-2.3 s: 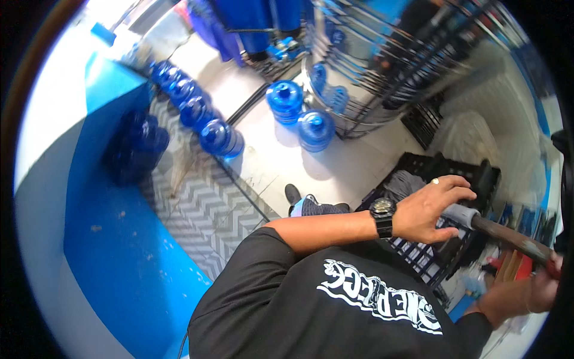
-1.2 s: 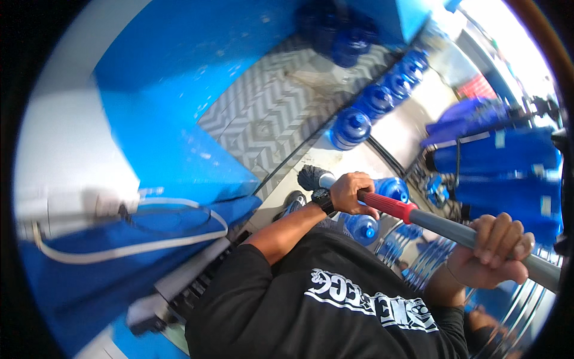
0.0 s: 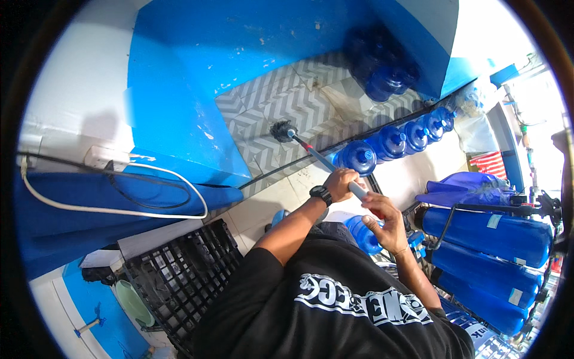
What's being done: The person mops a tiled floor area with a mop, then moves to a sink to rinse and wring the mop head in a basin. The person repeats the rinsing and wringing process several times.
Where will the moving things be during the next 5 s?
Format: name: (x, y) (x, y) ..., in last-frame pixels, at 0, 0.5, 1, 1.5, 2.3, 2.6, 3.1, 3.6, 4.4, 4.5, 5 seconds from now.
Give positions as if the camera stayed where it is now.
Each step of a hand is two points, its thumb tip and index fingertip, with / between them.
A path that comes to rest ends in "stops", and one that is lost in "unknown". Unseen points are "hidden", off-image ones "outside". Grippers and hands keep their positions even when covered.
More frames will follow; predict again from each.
mop with grey and red handle: (311, 151) (318, 144) (289, 112) (283, 110) (256, 96) (253, 100) (309, 149) (256, 107) (308, 153) (311, 157) (301, 151)
left hand: (364, 187)/(356, 185) (374, 197)/(371, 193) (337, 160)/(339, 159) (334, 160)/(332, 156) (300, 129)/(298, 127) (295, 136)/(297, 129) (375, 199)/(374, 195) (303, 136)/(300, 136) (372, 193)/(366, 191) (376, 197)/(371, 196) (368, 185)/(365, 185)
right hand: (366, 221)/(368, 207) (394, 204)/(392, 204) (358, 165)/(355, 162) (343, 174)/(341, 162) (305, 133)/(305, 126) (303, 144)/(304, 140) (396, 208)/(393, 201) (312, 146)/(313, 141) (400, 198)/(396, 191) (407, 205)/(402, 197) (400, 192)/(393, 185)

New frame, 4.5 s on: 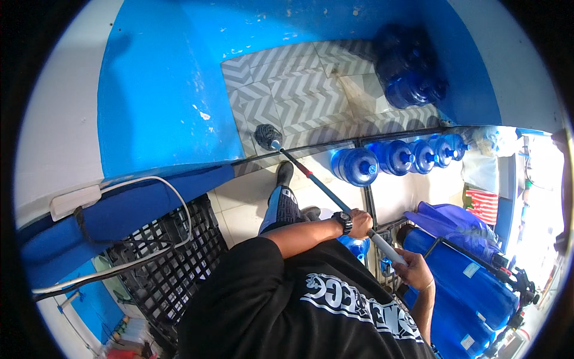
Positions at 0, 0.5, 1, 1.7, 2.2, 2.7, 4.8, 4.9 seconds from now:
mop with grey and red handle: (310, 175) (300, 168) (270, 138) (293, 185) (295, 198) (326, 195) (310, 122) (311, 130)
left hand: (366, 233)/(361, 229) (362, 221)/(358, 218) (316, 182)/(312, 182) (340, 225)/(338, 223) (341, 239)/(340, 237) (365, 251)/(364, 245) (313, 184)/(321, 179) (316, 194)/(323, 189)
right hand: (393, 264)/(391, 251) (391, 252)/(387, 239) (340, 212)/(337, 203) (369, 257)/(368, 246) (369, 275)/(366, 260) (390, 282)/(388, 271) (327, 222)/(327, 216) (331, 234)/(330, 226)

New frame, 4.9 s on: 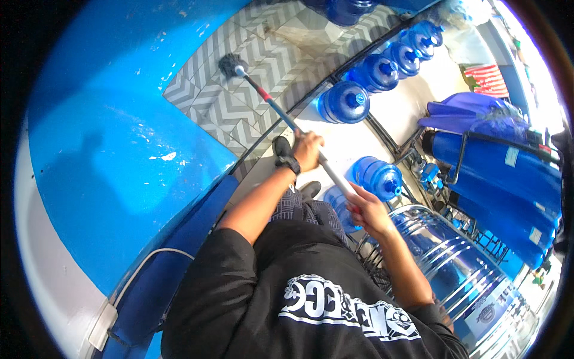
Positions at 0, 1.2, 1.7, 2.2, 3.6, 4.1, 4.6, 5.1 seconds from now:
mop with grey and red handle: (268, 99) (226, 74) (289, 123) (198, 74) (182, 93) (213, 116) (313, 163) (341, 119)
left hand: (316, 155)/(320, 147) (273, 123)/(276, 113) (360, 191)/(358, 186) (228, 115)/(232, 106) (226, 116)/(225, 113) (265, 146)/(264, 144) (364, 216)/(375, 213) (339, 186)/(344, 189)
right hand: (349, 195)/(346, 184) (293, 155)/(299, 142) (394, 238)/(397, 219) (246, 139)/(252, 132) (249, 133)/(253, 127) (302, 185)/(301, 170) (399, 268)/(402, 257) (350, 251)/(349, 244)

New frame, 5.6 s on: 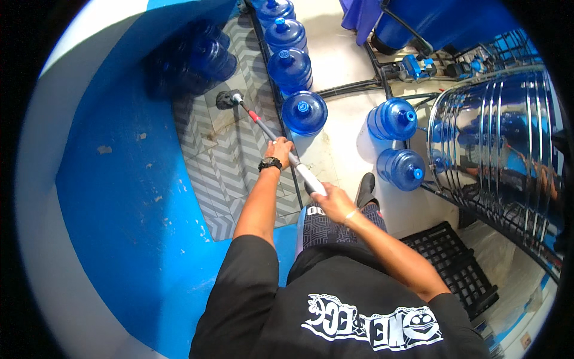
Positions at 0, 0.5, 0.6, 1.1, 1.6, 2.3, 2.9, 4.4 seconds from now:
mop with grey and red handle: (257, 120) (292, 153) (283, 146) (250, 100) (271, 116) (276, 120) (275, 128) (279, 171)
left hand: (293, 156)/(293, 148) (348, 194)/(342, 191) (335, 183)/(329, 183) (285, 125)/(278, 122) (311, 154)/(303, 152) (310, 160)/(302, 157) (310, 171)/(295, 165) (333, 195)/(320, 194)
right hand: (314, 195)/(318, 189) (377, 250)/(380, 237) (366, 238)/(367, 227) (298, 165)/(301, 161) (327, 206)/(325, 205) (321, 218)/(318, 215) (307, 231)/(310, 233) (367, 254)/(361, 241)

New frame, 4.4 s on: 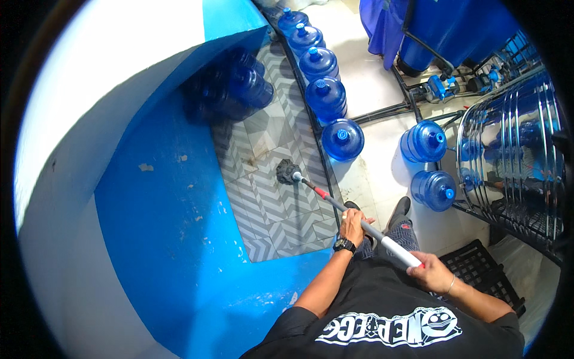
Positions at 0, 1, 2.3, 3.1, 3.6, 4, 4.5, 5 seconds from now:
mop with grey and red handle: (325, 196) (298, 165) (263, 160) (241, 149) (268, 165) (331, 188) (249, 170) (285, 177)
left hand: (373, 217)/(361, 217) (338, 205)/(339, 190) (310, 208)/(297, 190) (276, 197)/(262, 186) (307, 215)/(296, 196) (380, 220)/(381, 214) (292, 204)/(286, 189) (334, 214)/(332, 197)
right hand: (405, 268)/(400, 257) (363, 226)/(361, 226) (318, 212)/(320, 210) (274, 193)/(277, 193) (328, 227)/(328, 221) (429, 253)/(427, 242) (297, 210)/(302, 204) (364, 230)/(364, 222)

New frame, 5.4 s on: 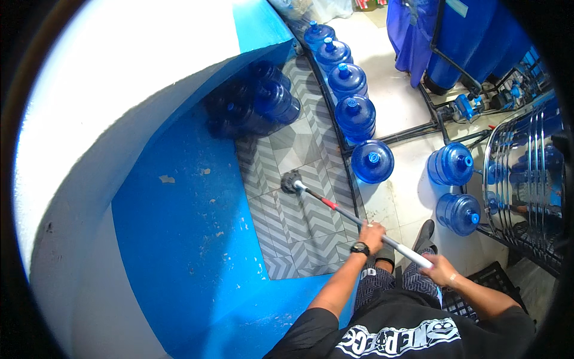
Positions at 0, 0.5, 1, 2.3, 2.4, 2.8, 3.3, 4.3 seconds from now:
mop with grey and red handle: (335, 207) (260, 181) (296, 226) (292, 212) (303, 210) (387, 230) (307, 202) (343, 274)
left hand: (378, 240)/(381, 233) (289, 213)/(288, 203) (350, 255)/(341, 250) (336, 231)/(330, 224) (353, 228)/(344, 223) (454, 247)/(445, 248) (355, 216)/(348, 216) (387, 241)/(379, 242)
right hand: (418, 270)/(419, 263) (291, 222)/(292, 212) (359, 272)/(353, 257) (348, 247)/(347, 237) (366, 246)/(362, 236) (479, 272)/(472, 258) (373, 234)/(367, 227) (417, 259)/(402, 247)

